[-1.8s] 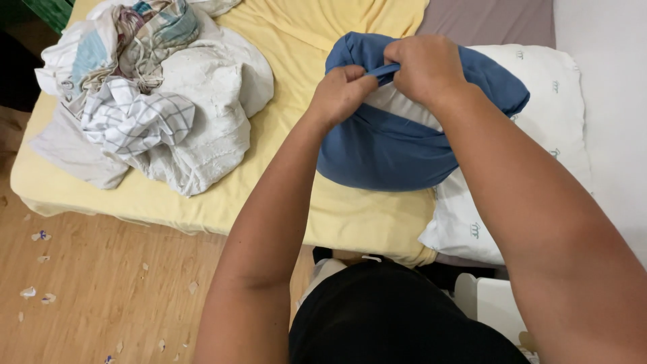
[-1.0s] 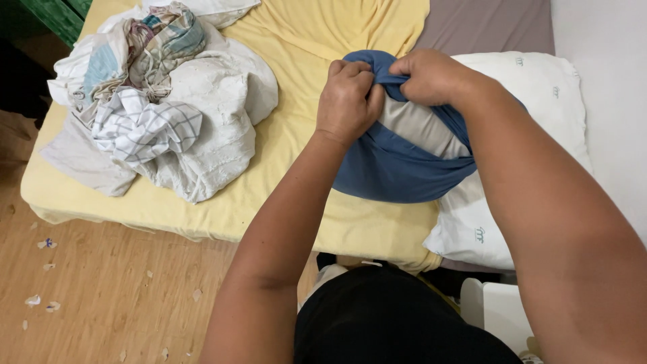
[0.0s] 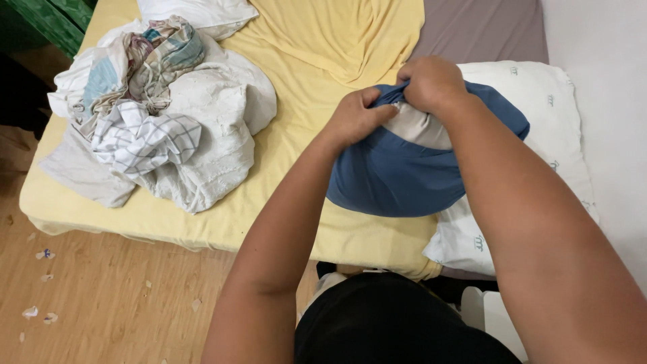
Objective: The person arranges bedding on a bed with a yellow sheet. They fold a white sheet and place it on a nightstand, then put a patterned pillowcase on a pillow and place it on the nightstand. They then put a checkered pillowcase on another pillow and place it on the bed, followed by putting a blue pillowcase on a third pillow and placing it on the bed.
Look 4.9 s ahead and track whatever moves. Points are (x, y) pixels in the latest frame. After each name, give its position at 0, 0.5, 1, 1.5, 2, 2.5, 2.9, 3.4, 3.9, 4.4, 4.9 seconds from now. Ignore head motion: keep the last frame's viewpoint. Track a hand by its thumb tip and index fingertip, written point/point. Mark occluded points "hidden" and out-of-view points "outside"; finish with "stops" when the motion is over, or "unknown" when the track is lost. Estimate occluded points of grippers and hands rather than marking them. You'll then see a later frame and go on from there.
left hand: (393, 108)/(393, 111) (347, 134)/(349, 100) (378, 98)/(372, 70) (385, 94)/(387, 102) (391, 95)/(392, 109) (412, 145)/(413, 127) (395, 150)/(402, 119) (394, 140)/(348, 66) (373, 123)/(346, 72) (378, 115)/(351, 79) (376, 106)/(360, 93)
right hand: (411, 91)/(402, 84) (431, 84)/(420, 81) (419, 85)/(410, 76) (409, 85)/(400, 76) (413, 105)/(404, 101) (417, 78)/(410, 70) (418, 68)/(414, 62) (395, 102)/(396, 80) (393, 86)/(399, 75) (388, 85)/(382, 86) (382, 100)/(372, 89)

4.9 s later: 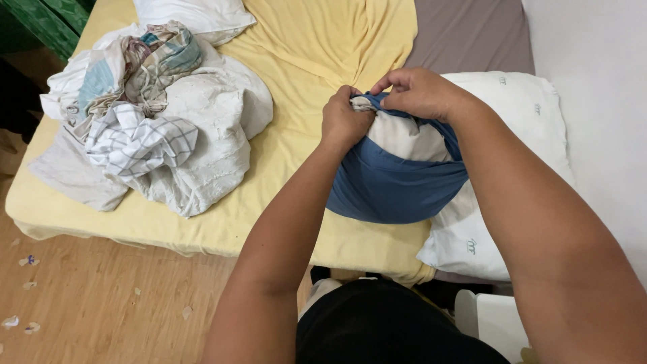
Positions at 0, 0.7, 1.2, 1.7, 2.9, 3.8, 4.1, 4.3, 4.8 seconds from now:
pillow in blue pillowcase: (398, 160) (397, 152) (401, 142) (405, 124) (388, 119) (396, 132) (396, 137) (374, 132) (358, 145)
left hand: (375, 111)/(360, 98) (370, 121)/(366, 96) (355, 92)/(354, 89) (355, 30)/(344, 46) (306, 27)/(298, 46) (392, 90)/(393, 84) (406, 131)/(400, 104) (376, 119)/(369, 110) (424, 157)/(415, 121)
right hand: (382, 105)/(373, 95) (398, 112)/(393, 86) (396, 111)/(393, 96) (413, 91)/(411, 75) (403, 99)/(417, 96) (410, 96)/(420, 91) (418, 89)/(430, 86) (437, 96)/(453, 71) (419, 89)/(427, 91)

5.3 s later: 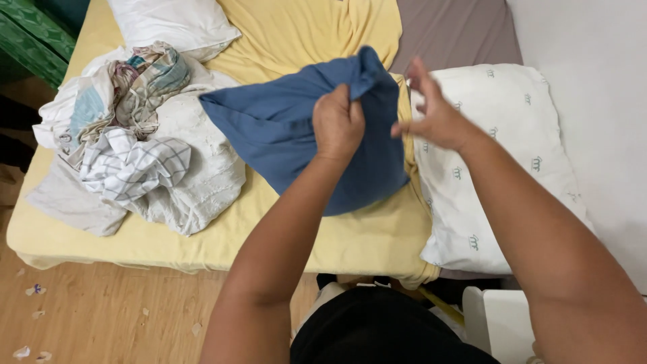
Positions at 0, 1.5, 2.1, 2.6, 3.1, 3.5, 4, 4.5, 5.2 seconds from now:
pillow in blue pillowcase: (318, 133) (357, 191) (365, 179) (361, 180) (353, 167) (346, 176) (347, 181) (351, 181) (446, 192)
left hand: (358, 101)/(353, 105) (354, 184)/(345, 166) (360, 141)/(354, 127) (341, 156)/(310, 157) (318, 199)/(319, 209) (339, 196)/(329, 182) (335, 194)/(320, 173) (330, 178)/(323, 187) (463, 156)/(439, 154)
right hand: (389, 131)/(410, 73) (354, 186)/(360, 168) (362, 146)/(366, 134) (383, 164)/(411, 156) (348, 127)/(360, 107) (343, 178)/(352, 159) (355, 193)/(359, 169) (351, 180)/(360, 183) (483, 188)/(490, 207)

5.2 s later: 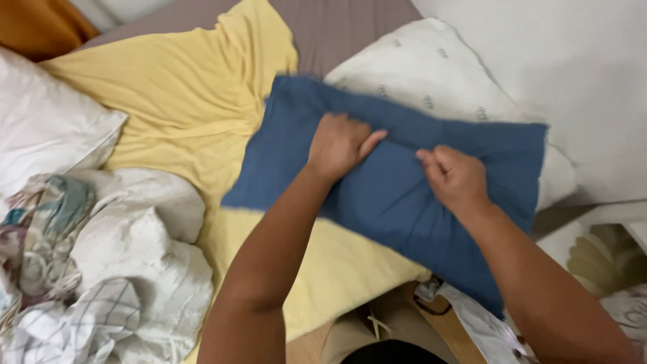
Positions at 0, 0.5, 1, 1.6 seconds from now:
pillow in blue pillowcase: (389, 182) (491, 130) (473, 139) (473, 137)
left hand: (384, 135)/(360, 145) (492, 131)/(483, 104) (461, 162)/(457, 136) (441, 195)/(439, 172)
right hand: (423, 158)/(441, 173) (496, 155)/(523, 135) (479, 160)/(508, 141) (468, 183)/(487, 163)

